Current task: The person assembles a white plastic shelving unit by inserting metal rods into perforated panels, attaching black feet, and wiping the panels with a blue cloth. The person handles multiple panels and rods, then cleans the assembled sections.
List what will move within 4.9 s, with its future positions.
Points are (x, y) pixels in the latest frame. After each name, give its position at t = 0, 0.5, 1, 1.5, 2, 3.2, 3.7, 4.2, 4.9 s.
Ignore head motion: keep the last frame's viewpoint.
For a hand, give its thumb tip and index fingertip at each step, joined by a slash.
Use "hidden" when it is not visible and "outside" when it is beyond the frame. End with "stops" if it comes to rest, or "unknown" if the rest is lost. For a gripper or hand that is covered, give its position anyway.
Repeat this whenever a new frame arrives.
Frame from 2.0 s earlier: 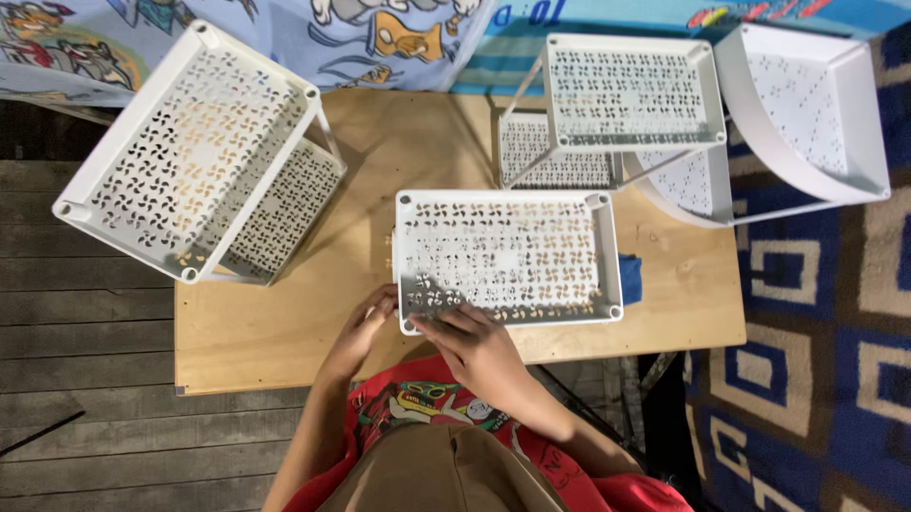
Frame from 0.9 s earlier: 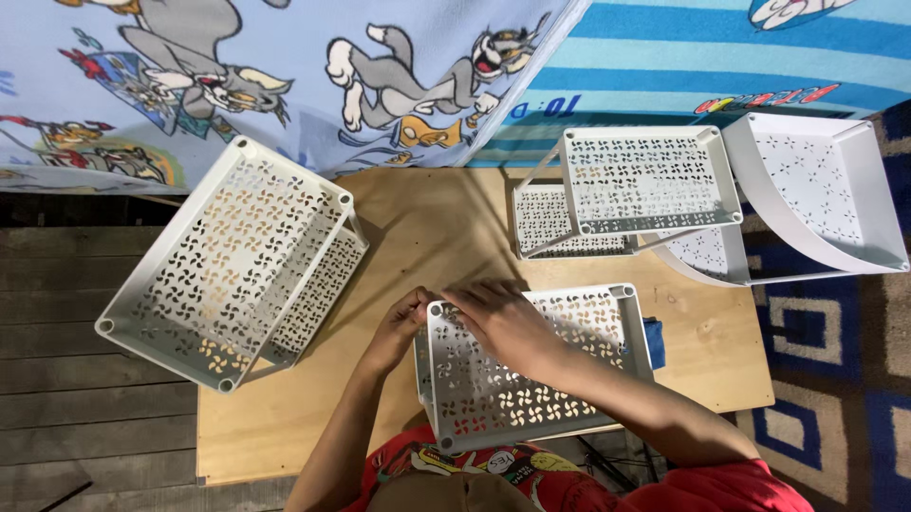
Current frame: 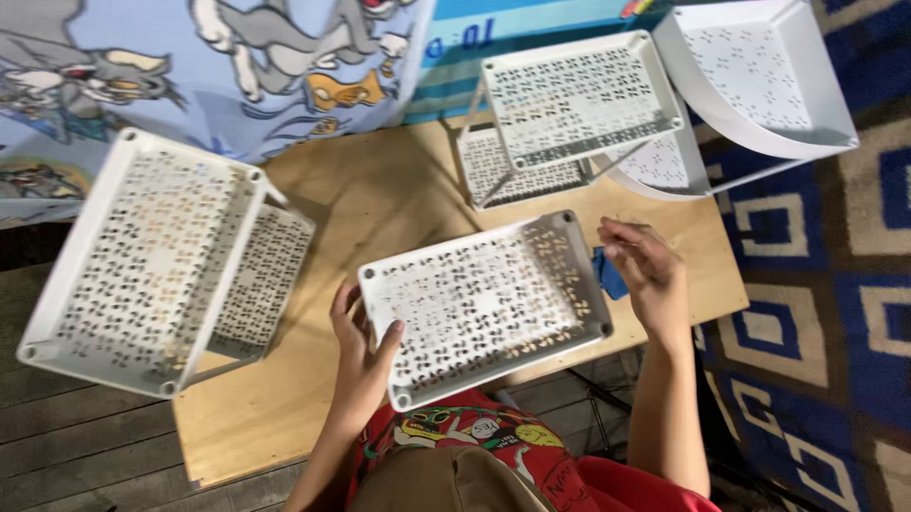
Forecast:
white perforated tray: (484, 306) (471, 310) (455, 315) (442, 314) (444, 293) (700, 322) (678, 278) (591, 256) (568, 255)
left hand: (399, 324)/(353, 281) (368, 330)/(346, 299) (340, 326)/(326, 302) (327, 328)/(313, 306) (317, 321)/(302, 297) (591, 368)/(560, 321) (598, 308)/(580, 279) (568, 308)/(545, 285) (559, 303)/(567, 297)
right hand: (607, 249)/(606, 223) (565, 224)/(546, 212) (539, 224)/(521, 215) (533, 225)/(515, 214) (587, 240)/(558, 217) (781, 282)/(777, 259) (742, 254)/(734, 244) (644, 238)/(641, 229) (622, 246)/(618, 236)

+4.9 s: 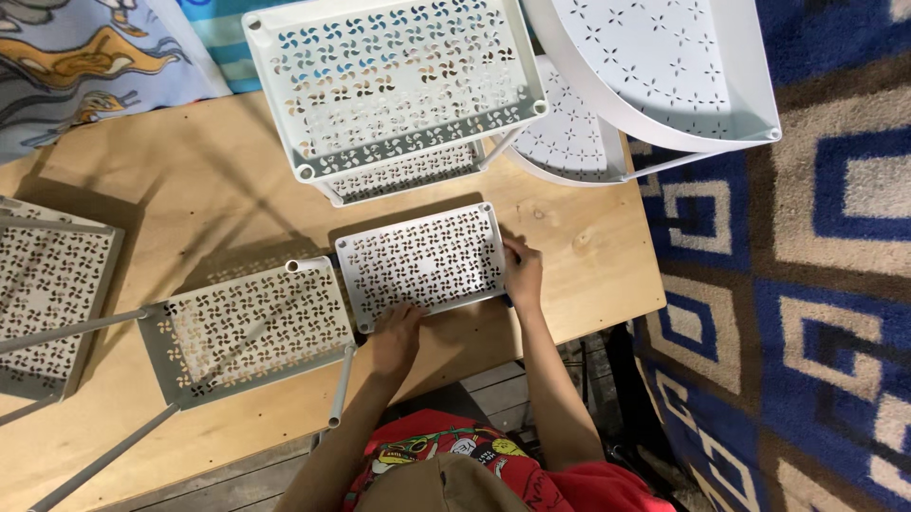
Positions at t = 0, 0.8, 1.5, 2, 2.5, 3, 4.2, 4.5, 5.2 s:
white rod: (342, 387) (342, 387) (342, 387) (342, 387) (342, 387) (342, 387) (331, 356) (326, 351) (335, 366)
left hand: (414, 320)/(424, 313) (415, 319)/(421, 312) (486, 323)/(483, 301) (524, 293)/(522, 266) (512, 318)/(519, 292) (372, 372)/(372, 365) (329, 341)/(316, 296) stops
right hand: (506, 247)/(503, 235) (536, 261)/(547, 226) (534, 261)/(549, 230) (549, 277)/(557, 246) (544, 273)/(552, 251) (406, 334)/(392, 313) (328, 317)/(330, 332) (323, 325)/(329, 337) (325, 337)/(324, 332)

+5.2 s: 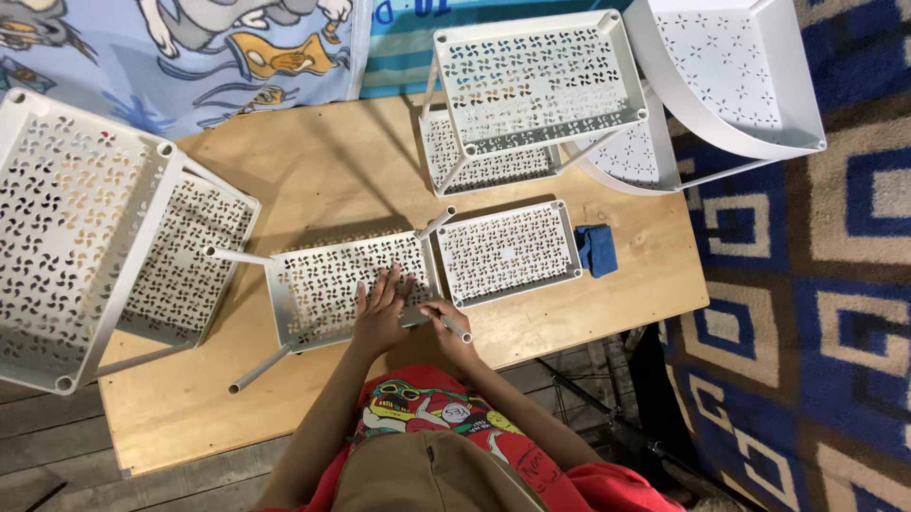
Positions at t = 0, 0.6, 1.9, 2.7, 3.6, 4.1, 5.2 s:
white rod: (451, 326) (460, 296) (531, 256) (520, 240) stops
left hand: (424, 320)/(412, 275) (424, 329)/(413, 276) (485, 267)/(484, 261) (481, 254)/(483, 244) (425, 276)/(430, 258) (396, 289)/(390, 259) (418, 308)/(395, 251)
right hand: (425, 310)/(422, 306) (429, 292)/(420, 302) (560, 260)/(569, 251) (529, 258)/(543, 241) (476, 266)/(472, 255) (426, 255)/(440, 224) (403, 220)/(401, 232)

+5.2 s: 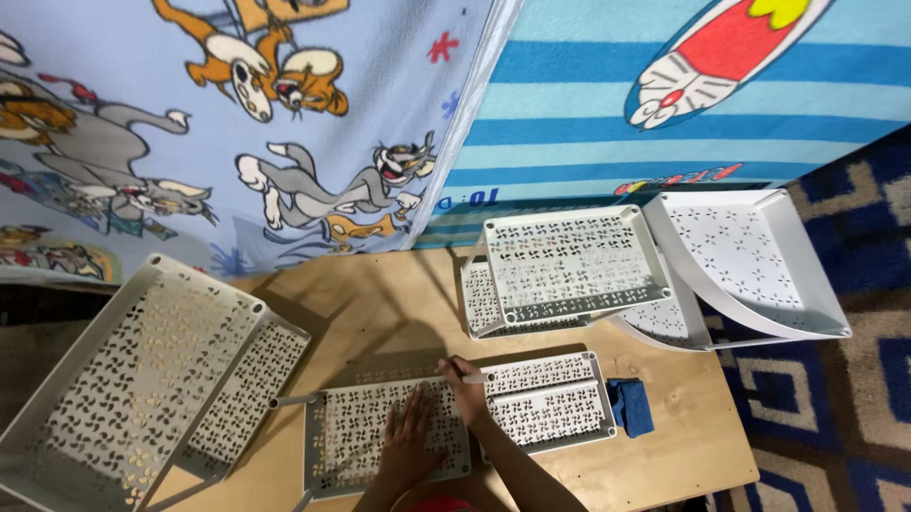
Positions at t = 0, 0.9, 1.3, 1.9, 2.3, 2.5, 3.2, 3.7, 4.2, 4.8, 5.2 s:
white rod: (467, 378) (457, 370) (454, 369) (535, 392) (533, 437) (522, 440) (557, 410) (551, 395) (544, 424) stops
left hand: (449, 455)/(431, 394) (453, 450)/(436, 390) (455, 443)/(434, 387) (453, 432)/(447, 400) (458, 463)/(459, 453) (456, 464)/(456, 454) (515, 428)/(513, 418) (504, 407)/(502, 400) (507, 428)/(504, 418) (382, 500)/(382, 492) (310, 470)/(309, 446)
right hand: (443, 364)/(439, 375) (438, 367)/(440, 385) (431, 365)/(433, 378) (467, 394)/(450, 403) (493, 430)/(486, 428) (535, 441)/(534, 426) (583, 407)/(605, 394) (576, 403)/(598, 381) (563, 409)/(566, 393) (465, 433)/(454, 427) (383, 469)/(373, 461)

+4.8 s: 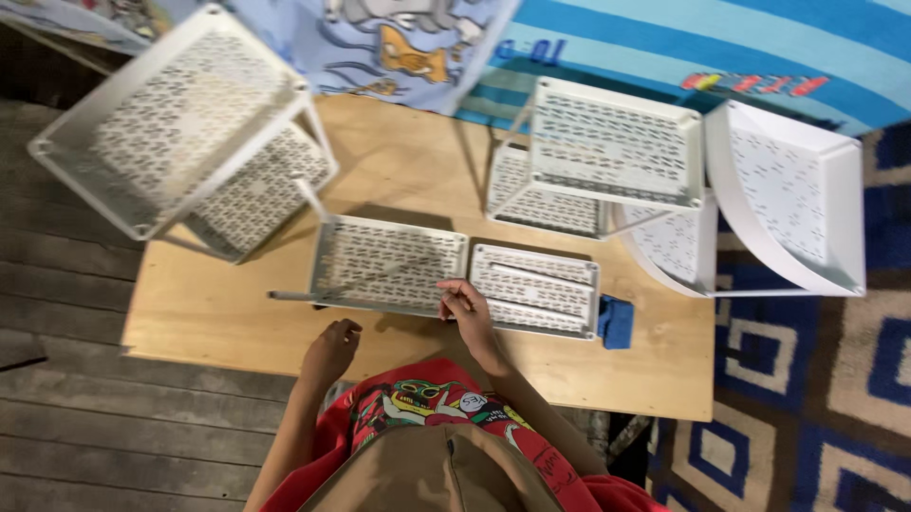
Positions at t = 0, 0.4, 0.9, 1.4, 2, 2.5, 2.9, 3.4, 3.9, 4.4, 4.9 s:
white rod: (292, 296) (292, 296) (306, 289) (310, 294) (316, 297) (314, 283) (305, 292) (328, 284) (391, 307) (486, 327) (548, 317)
left hand: (354, 333)/(356, 328) (296, 290)/(300, 270) (329, 278)/(330, 257) (328, 269)/(332, 248) (330, 273)/(338, 264) (325, 273)/(332, 256) (324, 273)/(333, 261) (319, 273)/(325, 248) (306, 267)/(303, 243) (415, 332)/(418, 328) (496, 315)/(495, 310)
right hand: (447, 295)/(438, 287) (361, 303)/(354, 294) (320, 311)/(337, 282) (298, 291)/(301, 299) (310, 277)/(307, 299) (299, 282)/(303, 301) (296, 280)/(292, 284) (316, 276)/(306, 282) (359, 292)/(347, 296) (448, 314)/(440, 307) (560, 317)/(565, 313)

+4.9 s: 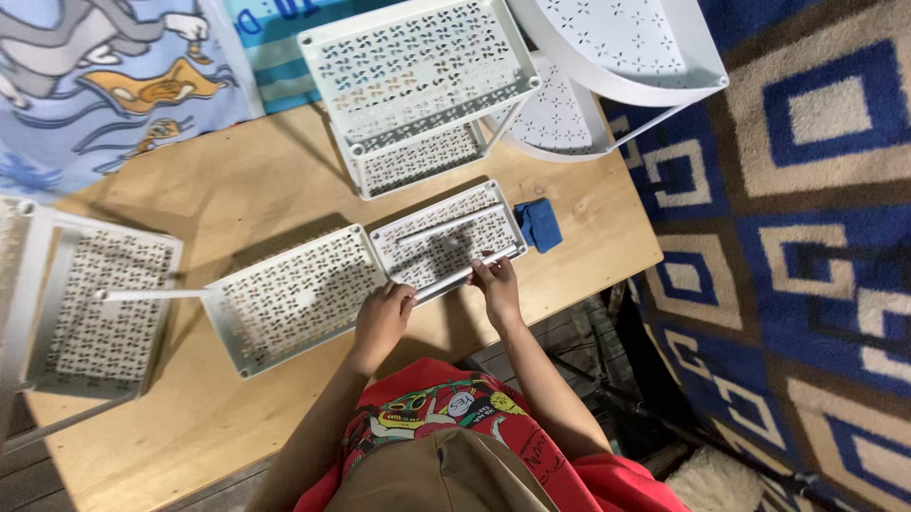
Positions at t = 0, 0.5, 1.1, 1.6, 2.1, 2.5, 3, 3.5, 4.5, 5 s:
white perforated tray with black feet: (299, 299) (299, 299) (299, 299) (299, 299) (299, 299) (299, 299) (299, 299) (299, 299) (337, 314) (340, 314)
white rod: (463, 273) (461, 241) (454, 227) (448, 226) stops
white rod: (154, 294) (154, 294) (154, 294) (154, 294) (154, 294) (154, 294) (154, 294) (154, 294) (193, 320) (201, 320)
left hand: (414, 300)/(411, 295) (421, 261)/(420, 250) (417, 244)/(416, 229) (409, 246)/(403, 230) (407, 248)/(403, 231) (408, 247)/(403, 225) (344, 295)/(339, 280) (228, 338)/(201, 323) (255, 325)/(228, 306) (258, 321)/(241, 306)
right hand: (477, 262)/(482, 254) (477, 230)/(476, 236) (472, 221)/(485, 223) (467, 214)/(478, 216) (468, 215)/(486, 204) (466, 224)/(477, 209) (399, 268)/(395, 261) (304, 312)/(301, 308) (188, 317)/(189, 309) (181, 313)/(193, 323)

